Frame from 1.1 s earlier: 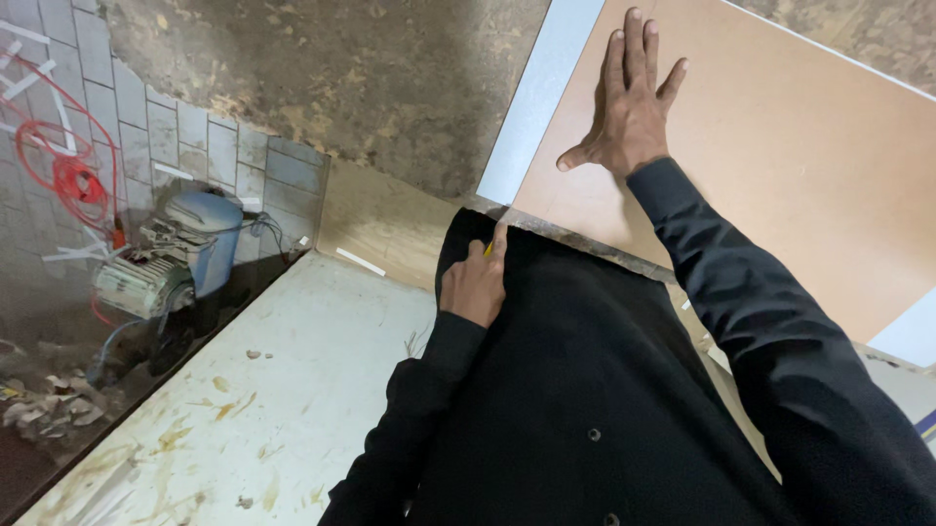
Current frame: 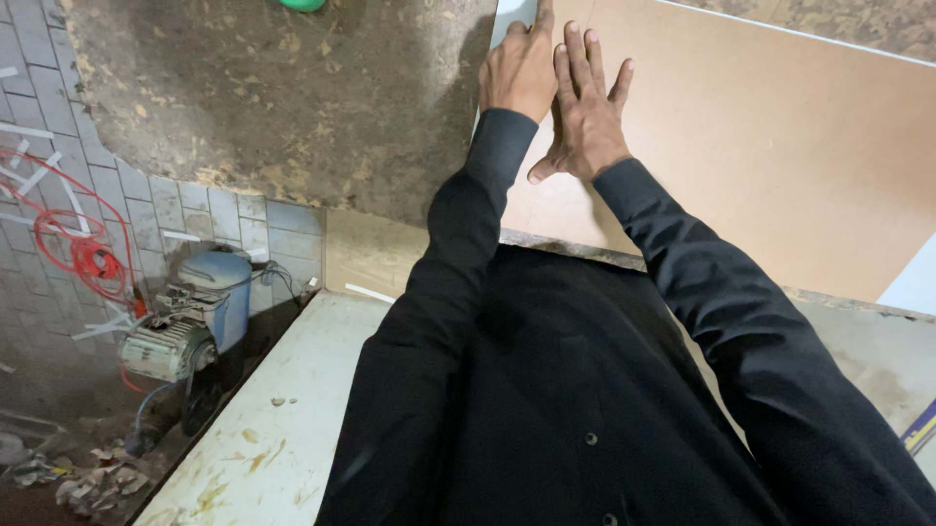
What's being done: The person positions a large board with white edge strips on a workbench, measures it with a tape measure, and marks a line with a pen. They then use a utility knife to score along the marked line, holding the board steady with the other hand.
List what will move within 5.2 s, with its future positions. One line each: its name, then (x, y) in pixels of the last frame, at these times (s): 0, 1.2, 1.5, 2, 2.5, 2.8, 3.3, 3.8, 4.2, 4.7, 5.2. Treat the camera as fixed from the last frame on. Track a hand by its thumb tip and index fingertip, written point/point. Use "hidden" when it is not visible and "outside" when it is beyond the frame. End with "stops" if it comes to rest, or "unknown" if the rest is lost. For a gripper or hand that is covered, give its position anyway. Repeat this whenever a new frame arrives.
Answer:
yellow utility knife: (531, 28) (486, 259) (489, 263) (515, 81) (535, 26) (530, 56) (488, 240) (509, 129) (529, 26) (532, 25) (504, 157)
left hand: (551, 48)/outside (490, 278)/(491, 233) (492, 283)/(488, 240) (519, 104)/(523, 38) (555, 43)/outside (550, 64)/(539, 17) (491, 259)/(492, 214) (476, 265)/(479, 213) (552, 42)/outside (555, 42)/outside (511, 180)/(514, 134)

